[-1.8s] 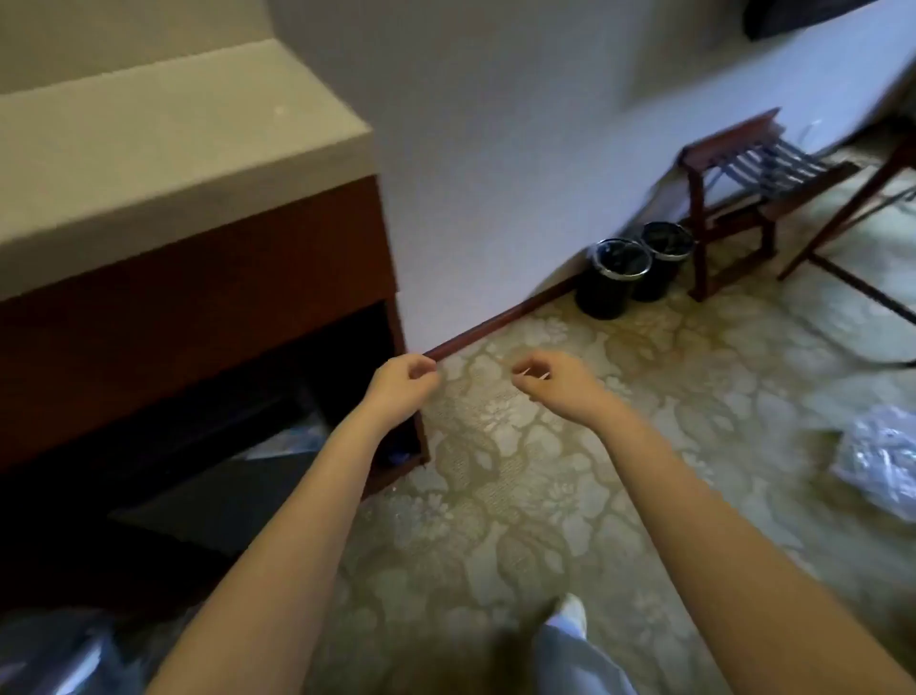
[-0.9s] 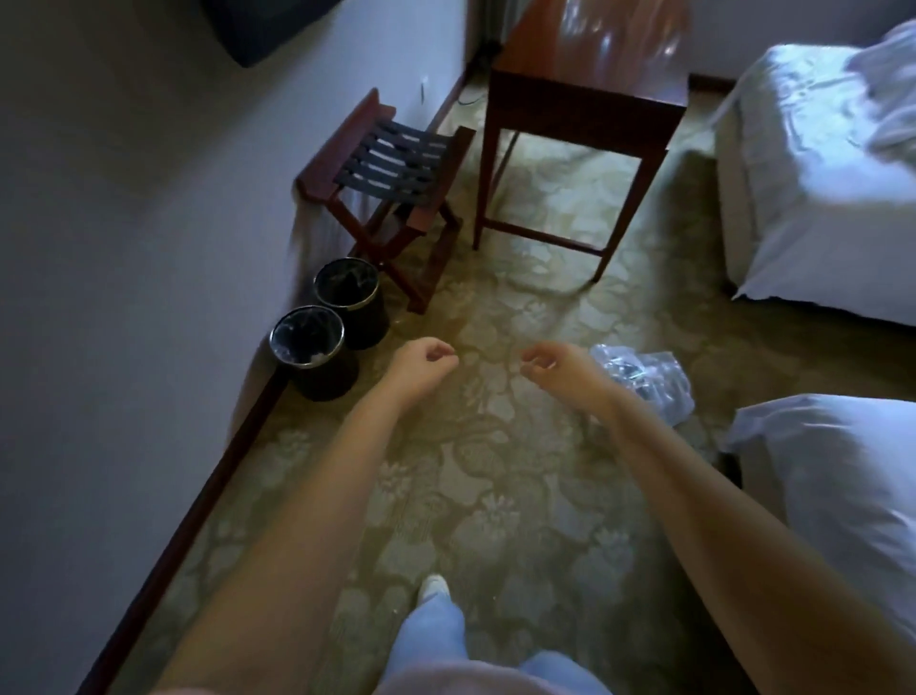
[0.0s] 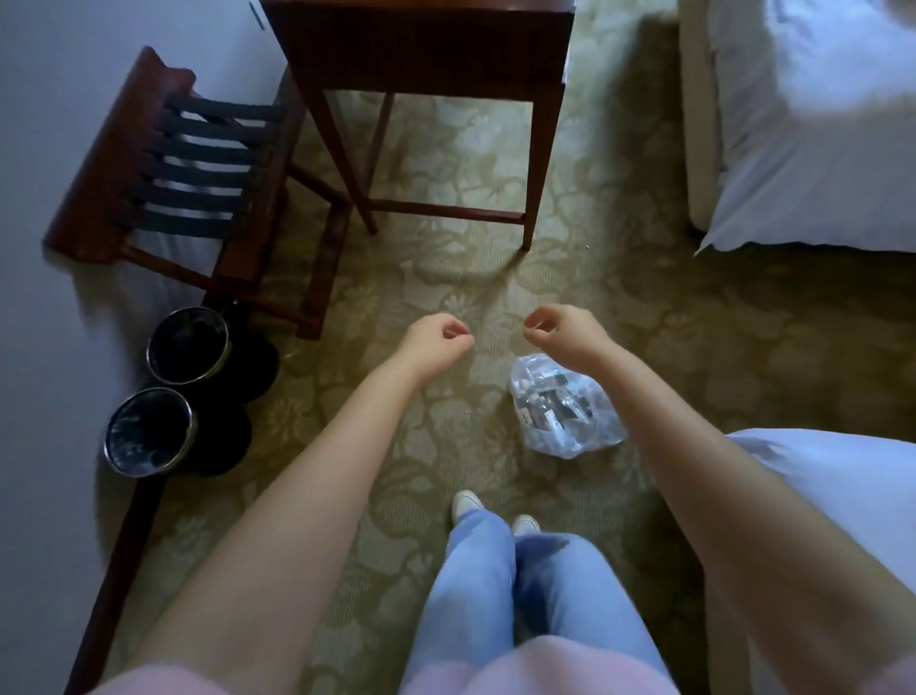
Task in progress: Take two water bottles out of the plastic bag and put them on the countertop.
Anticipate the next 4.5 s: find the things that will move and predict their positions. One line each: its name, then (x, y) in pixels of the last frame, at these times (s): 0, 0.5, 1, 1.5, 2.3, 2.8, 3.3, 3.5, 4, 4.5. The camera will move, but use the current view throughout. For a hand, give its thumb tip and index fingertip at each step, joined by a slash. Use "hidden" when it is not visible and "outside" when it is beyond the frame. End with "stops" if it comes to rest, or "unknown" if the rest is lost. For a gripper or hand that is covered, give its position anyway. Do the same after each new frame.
clear water bottle with white cap: hidden hidden hidden (546, 399) (541, 351) (520, 373) (506, 384) (499, 392) (513, 408) (496, 390)
clear water bottle with white cap: hidden hidden (554, 424) (554, 424) (554, 424) (554, 424) (554, 424) (552, 425) (550, 420) (537, 398)
left hand: (473, 336)/(472, 333) (530, 387)/(524, 390) (524, 374)/(523, 364) (525, 372)/(524, 374) (544, 380)/(543, 365) (536, 378)/(524, 357) (519, 382)/(509, 370) (512, 390)/(501, 379) (521, 402)/(510, 396) (501, 380)/(486, 379)
right hand: (525, 328)/(524, 325) (559, 374)/(559, 372) (543, 393)/(538, 378) (551, 405)/(536, 384) (530, 359)/(540, 343) (539, 348)/(540, 351) (526, 403)/(537, 395) (527, 406)/(535, 403) (542, 414)/(541, 403) (524, 385)/(527, 375)

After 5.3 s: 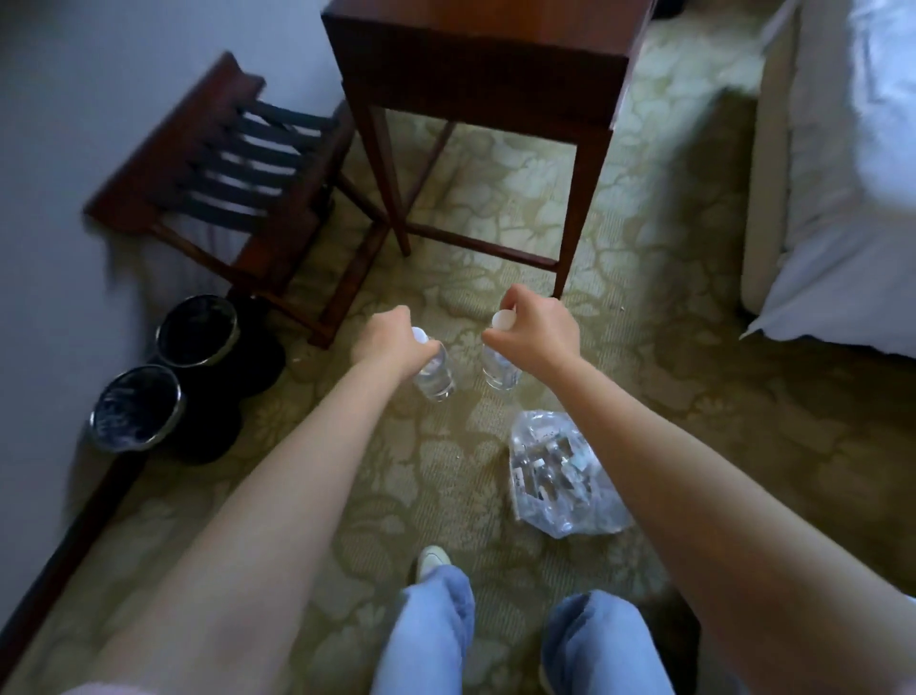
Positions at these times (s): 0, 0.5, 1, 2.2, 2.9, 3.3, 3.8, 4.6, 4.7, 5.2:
clear water bottle with white cap: (432, 368) (134, 510) hidden hidden hidden hidden hidden hidden hidden hidden
clear water bottle with white cap: (499, 355) (226, 449) hidden hidden hidden hidden hidden hidden hidden hidden
left hand: (435, 340)/(407, 335) (98, 386)/(47, 411) unknown
right hand: (487, 327)/(502, 310) (199, 338)/(228, 293) unknown

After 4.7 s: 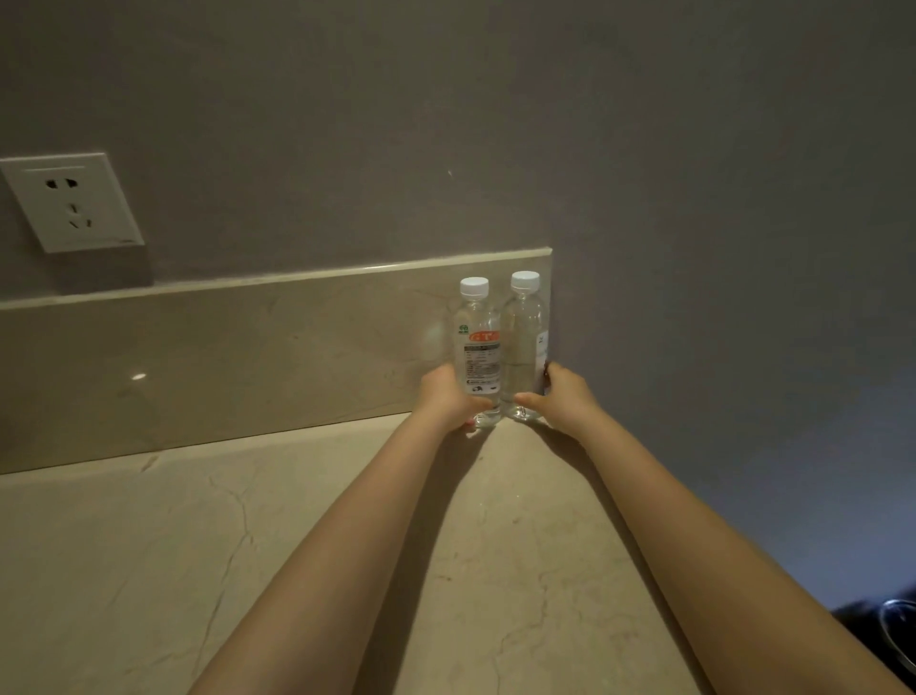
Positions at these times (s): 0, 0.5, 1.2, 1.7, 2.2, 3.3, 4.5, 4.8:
left hand: (498, 408)/(486, 389) (481, 394)/(460, 393) (438, 519)/(439, 519) outside unknown
right hand: (512, 396)/(534, 374) (535, 393)/(558, 380) (549, 538)/(559, 531) outside unknown

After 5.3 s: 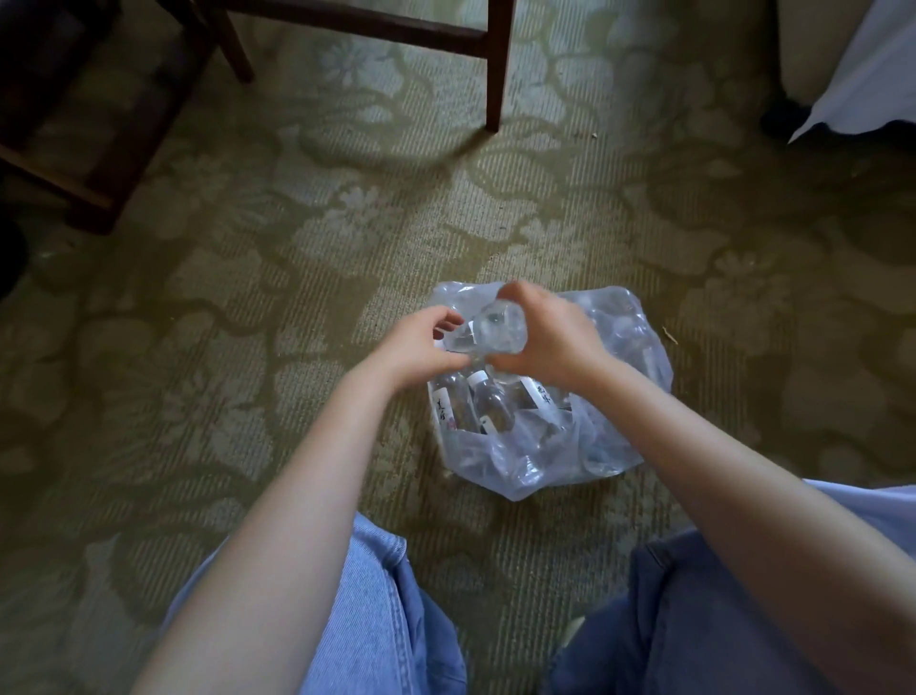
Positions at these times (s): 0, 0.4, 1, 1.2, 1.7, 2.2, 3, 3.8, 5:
clear water bottle with white cap: (491, 330) (456, 297) (365, 345) (340, 366) (412, 359) (431, 328) hidden hidden hidden
clear water bottle with white cap: (531, 393) (531, 393) (534, 403) (535, 406) (537, 412) (537, 362) hidden hidden hidden
left hand: (471, 360)/(464, 321) (485, 331)/(454, 276) (400, 359)/(360, 318) (374, 375)/(331, 337) (439, 372)/(402, 325) (459, 340)/(419, 289) unknown
right hand: (486, 355)/(499, 295) (457, 272)/(469, 252) (479, 363)/(504, 353) (473, 371)/(501, 353) (482, 408)/(495, 374) (509, 327)/(533, 313) unknown

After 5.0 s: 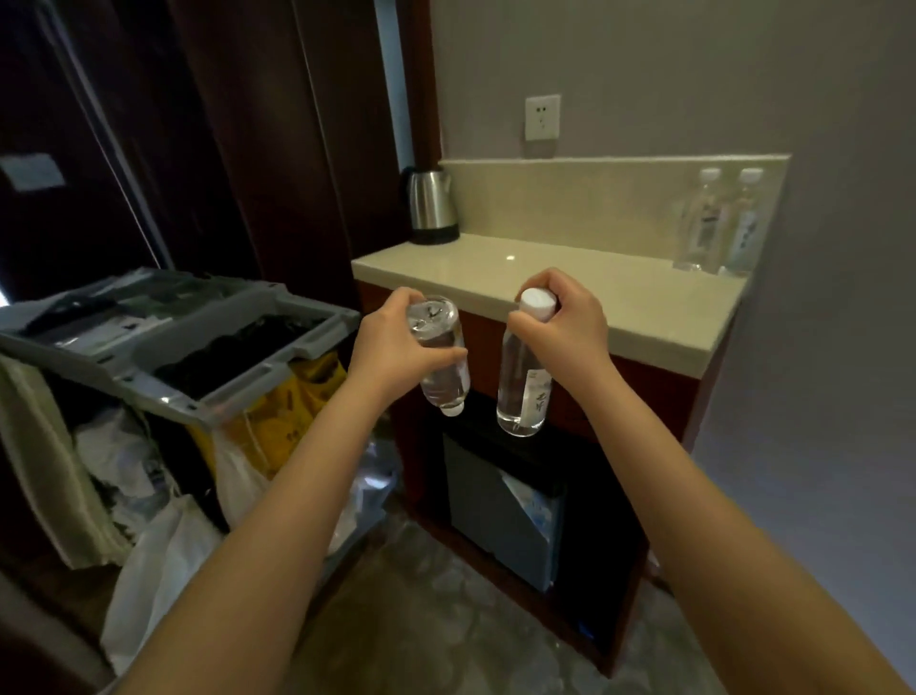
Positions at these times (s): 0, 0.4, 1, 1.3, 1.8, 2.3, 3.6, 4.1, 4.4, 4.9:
clear water bottle with white cap: (441, 354) (444, 202) (534, 213) (557, 198) (575, 190) (589, 194) (586, 194) (620, 212) stops
clear water bottle with white cap: (527, 365) (495, 208) (584, 226) (607, 214) (642, 210) (654, 214) (635, 209) stops
left hand: (468, 349)/(430, 300) (469, 209)/(445, 168) (553, 219)/(537, 192) (575, 202)/(560, 177) (592, 193)/(582, 166) (605, 198)/(595, 170) (594, 224)/(587, 208) (614, 229)/(617, 206) (618, 234)/(621, 208) (600, 198)/(600, 187)
right hand: (511, 316)/(517, 301) (504, 170)/(514, 161) (587, 192)/(597, 187) (606, 178)/(617, 170) (640, 185)/(645, 170) (653, 184)/(654, 170) (590, 155)/(601, 153) (616, 183)/(639, 173) (626, 181)/(644, 168) (615, 179)/(629, 162)

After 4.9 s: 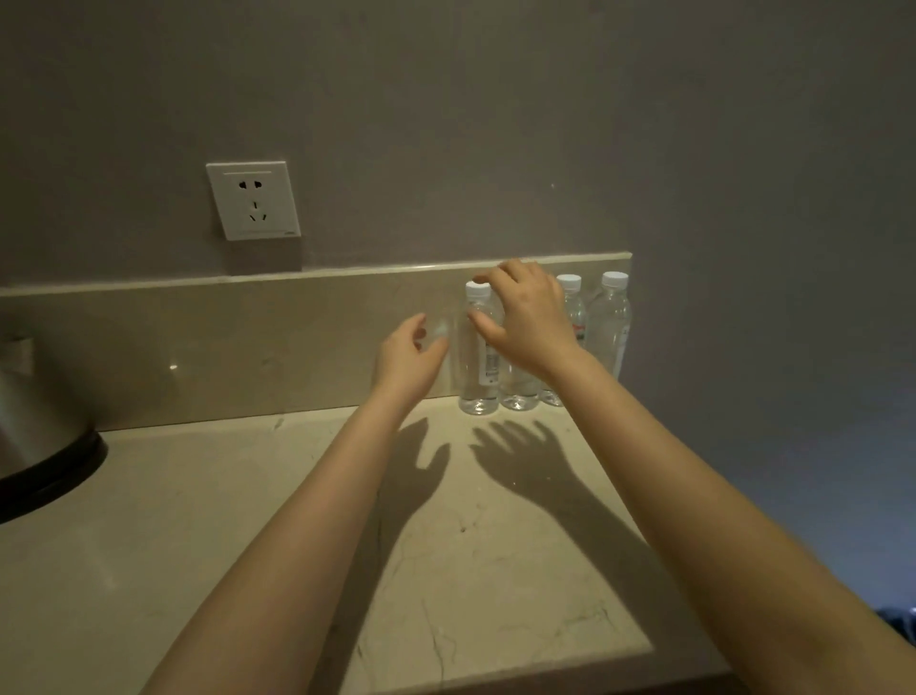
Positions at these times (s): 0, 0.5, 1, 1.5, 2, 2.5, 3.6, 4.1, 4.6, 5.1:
left hand: (444, 337)/(422, 315) (629, 380)/(609, 347) outside outside unknown
right hand: (473, 308)/(480, 278) (679, 396)/(681, 367) outside outside unknown

